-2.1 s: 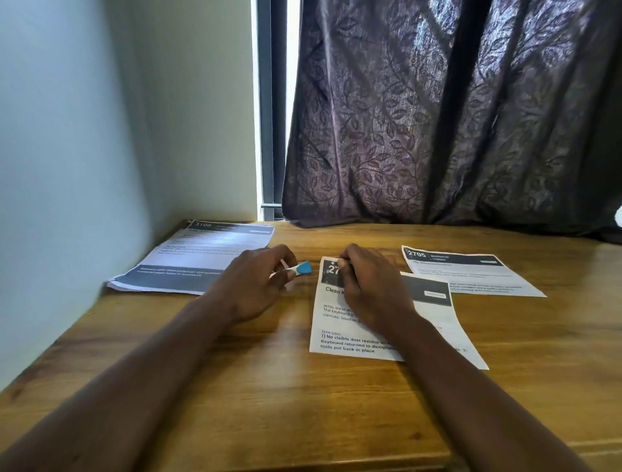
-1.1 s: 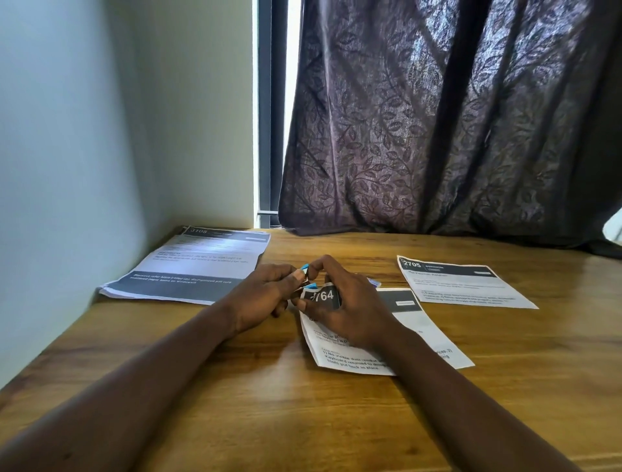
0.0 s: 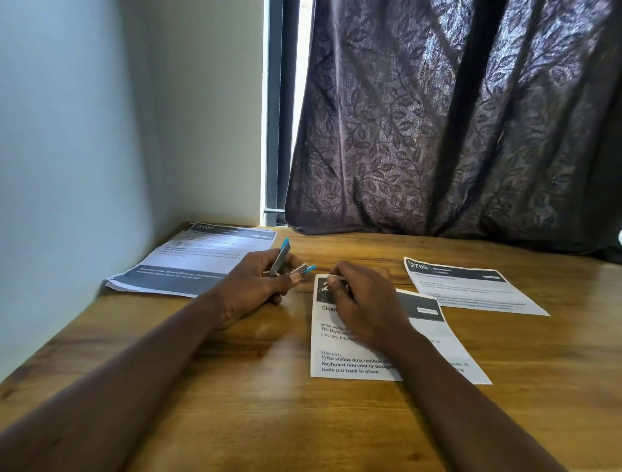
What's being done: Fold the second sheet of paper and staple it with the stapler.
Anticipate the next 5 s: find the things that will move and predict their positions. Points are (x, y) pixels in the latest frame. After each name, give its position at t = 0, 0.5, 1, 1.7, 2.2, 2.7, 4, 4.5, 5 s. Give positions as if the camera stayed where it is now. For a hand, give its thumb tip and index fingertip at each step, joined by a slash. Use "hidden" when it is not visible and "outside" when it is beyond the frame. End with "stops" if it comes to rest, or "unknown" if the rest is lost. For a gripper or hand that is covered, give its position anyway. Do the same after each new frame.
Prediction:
small silver stapler with blue tips: (286, 265) (290, 274) (304, 285) (304, 294) (303, 298) (282, 298) stops
printed sheet numbered 2764: (389, 329) (390, 326) (388, 325) (383, 330) (372, 334) (370, 332) (390, 295) (451, 286) (477, 286)
left hand: (302, 276)/(305, 270) (297, 285)/(297, 279) (314, 269)/(312, 281) (316, 261)/(301, 301) (315, 271)/(292, 290) (293, 247)/(273, 278) (320, 258)/(322, 262) (334, 296)/(321, 273) (333, 301)/(319, 280)
right hand: (332, 276)/(329, 282) (340, 270)/(341, 279) (332, 269)/(332, 276) (329, 272)/(324, 278) (305, 303)/(312, 266) (326, 278)/(315, 269) (427, 257)/(465, 228) (511, 256)/(504, 267) (533, 272)/(529, 283)

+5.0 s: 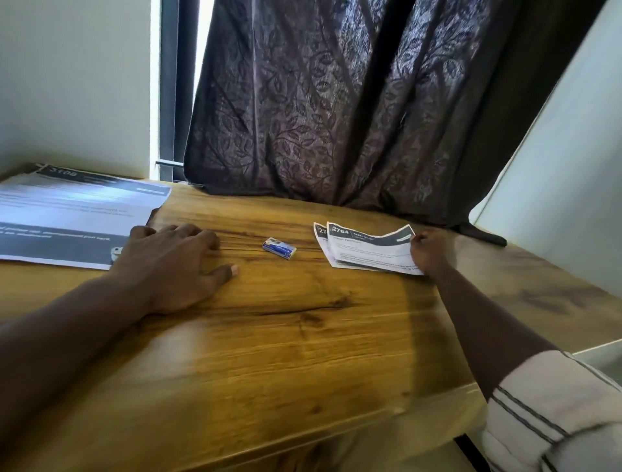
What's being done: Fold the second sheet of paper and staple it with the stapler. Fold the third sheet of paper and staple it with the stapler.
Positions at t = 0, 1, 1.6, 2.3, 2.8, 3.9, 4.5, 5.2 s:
printed sheet numbered 3108: (70, 214) (70, 214) (45, 203) (34, 206) (16, 203) (70, 124) (202, 224) (299, 297)
left hand: (239, 264)/(223, 242) (197, 203)/(177, 193) (122, 227)/(96, 201) (122, 222)/(94, 195) (121, 200)/(92, 170) (81, 140)/(83, 132) (154, 200)/(159, 192) (242, 316)/(251, 304)
right hand: (417, 238)/(412, 248) (249, 223)/(250, 213) (126, 195)/(161, 197) (139, 193)/(160, 192) (126, 196)/(147, 195) (134, 152)/(135, 134) (272, 213)/(271, 210) (358, 285)/(349, 277)

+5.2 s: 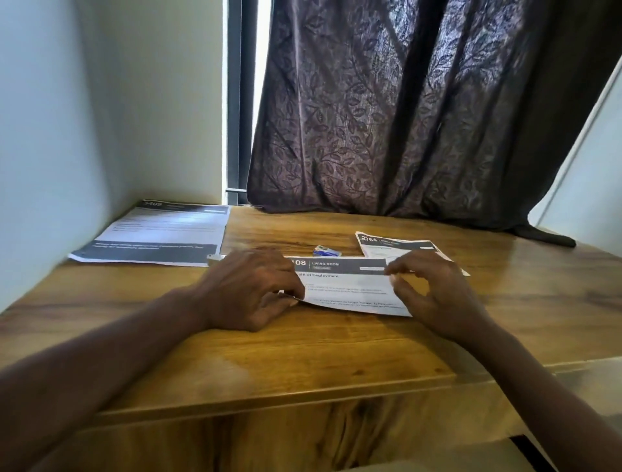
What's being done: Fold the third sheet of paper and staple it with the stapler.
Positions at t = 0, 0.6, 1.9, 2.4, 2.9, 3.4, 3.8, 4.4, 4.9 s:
small silver stapler with blue tips: (215, 259) (242, 265) (249, 238) (230, 246) (240, 233) (238, 236) (245, 243) (249, 245) (248, 261)
printed sheet numbered 3108: (340, 285) (339, 285) (329, 292) (329, 292) (334, 291) (331, 292) (323, 285) (322, 282) (316, 280)
left hand: (297, 302)/(304, 294) (247, 275)/(260, 248) (246, 238)/(255, 247) (233, 217)/(244, 228) (244, 238)/(250, 233) (254, 249)/(249, 242) (253, 252)/(242, 254) (265, 245)/(267, 238) (262, 267)/(260, 259)
right hand: (392, 279)/(385, 274) (283, 256)/(289, 252) (250, 254)/(257, 236) (242, 265)/(250, 250) (274, 245)/(281, 246) (275, 252)/(288, 252) (277, 240)/(282, 253) (275, 235)/(281, 242) (269, 236)/(270, 241)

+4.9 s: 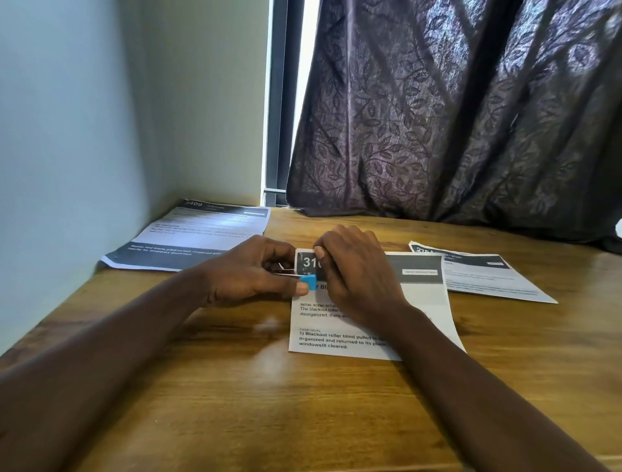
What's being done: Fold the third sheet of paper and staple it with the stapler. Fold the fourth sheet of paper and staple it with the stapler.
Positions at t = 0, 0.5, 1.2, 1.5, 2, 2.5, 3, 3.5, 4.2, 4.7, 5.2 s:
small silver stapler with blue tips: (294, 279) (294, 281) (276, 277) stops
printed sheet numbered 3108: (373, 305) (366, 306) (370, 306) (369, 305) (380, 239) (476, 251) (471, 273) (470, 270) (475, 271) stops
printed sheet numbered 3409: (194, 236) (194, 236) (194, 236) (194, 236) (194, 236) (194, 236) (194, 236) (194, 236) (194, 236) (204, 235) (225, 216)
left hand: (310, 286)/(307, 275) (304, 288)/(303, 278) (289, 287)/(293, 261) (310, 244)/(304, 269) (321, 214)/(322, 223) (435, 232)/(431, 240) (478, 268)/(442, 245) (483, 286)/(449, 254) (235, 251)/(206, 227) (233, 253)/(206, 234) (222, 223)/(194, 182)
right hand: (318, 250)/(319, 254) (316, 252)/(316, 256) (329, 250)/(328, 259) (329, 240)/(330, 252) (498, 223)/(494, 218) (536, 301)/(561, 287) (531, 291)/(553, 291) (520, 280)/(563, 269) (307, 224)/(313, 224) (242, 224)/(265, 218) (261, 177)/(260, 172)

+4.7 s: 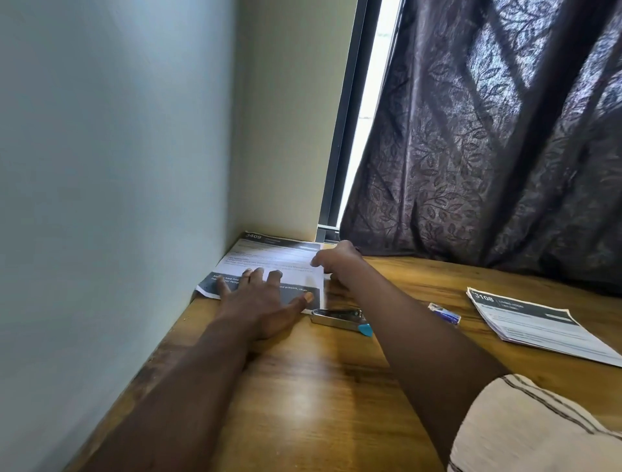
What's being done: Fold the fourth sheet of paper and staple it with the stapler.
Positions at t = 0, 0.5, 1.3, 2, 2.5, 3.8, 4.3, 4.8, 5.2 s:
small silver stapler with blue tips: (341, 321) (341, 321) (341, 321) (341, 321) (341, 321) (341, 321) (346, 317) (338, 289) (346, 302)
printed sheet numbered 3409: (267, 268) (293, 252) (384, 289) (421, 334) (433, 343) (426, 357) (424, 356) (422, 356) (410, 375)
left hand: (310, 291)/(280, 270) (305, 263)/(280, 225) (382, 281)/(377, 274) (436, 380)/(422, 355) (406, 365)/(394, 353) (353, 318)/(361, 297) (349, 321)/(362, 307) (350, 301)/(345, 293) (355, 310)/(362, 316)
right hand: (311, 262)/(330, 257) (339, 223)/(340, 219) (400, 288)/(398, 279) (461, 386)/(445, 371) (493, 382)/(504, 386) (390, 312)/(398, 312) (389, 310)/(395, 303) (386, 312)/(391, 308) (368, 328)/(368, 301)

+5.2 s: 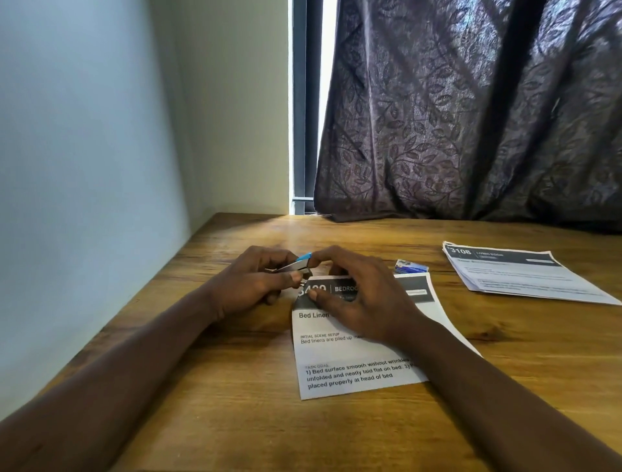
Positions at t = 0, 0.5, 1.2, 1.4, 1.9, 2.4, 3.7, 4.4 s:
small silver stapler with blue tips: (293, 268) (288, 266) (289, 263) (278, 262) (282, 260) (288, 262) (299, 289) (298, 261)
printed sheet numbered 3409: (374, 334) (369, 332) (363, 327) (367, 333) (381, 325) (384, 317) stops
left hand: (301, 274)/(307, 280) (301, 277)/(304, 282) (299, 266)/(309, 273) (287, 243)/(294, 247) (292, 260)/(301, 255) (306, 271)/(297, 273) (307, 302)/(311, 284) (304, 275)/(303, 260)
right hand: (307, 291)/(308, 263) (309, 287)/(309, 265) (306, 288)/(310, 261) (303, 300)/(312, 283) (326, 272)/(330, 274) (338, 265)/(327, 251) (325, 266)/(312, 263) (333, 257)/(324, 254)

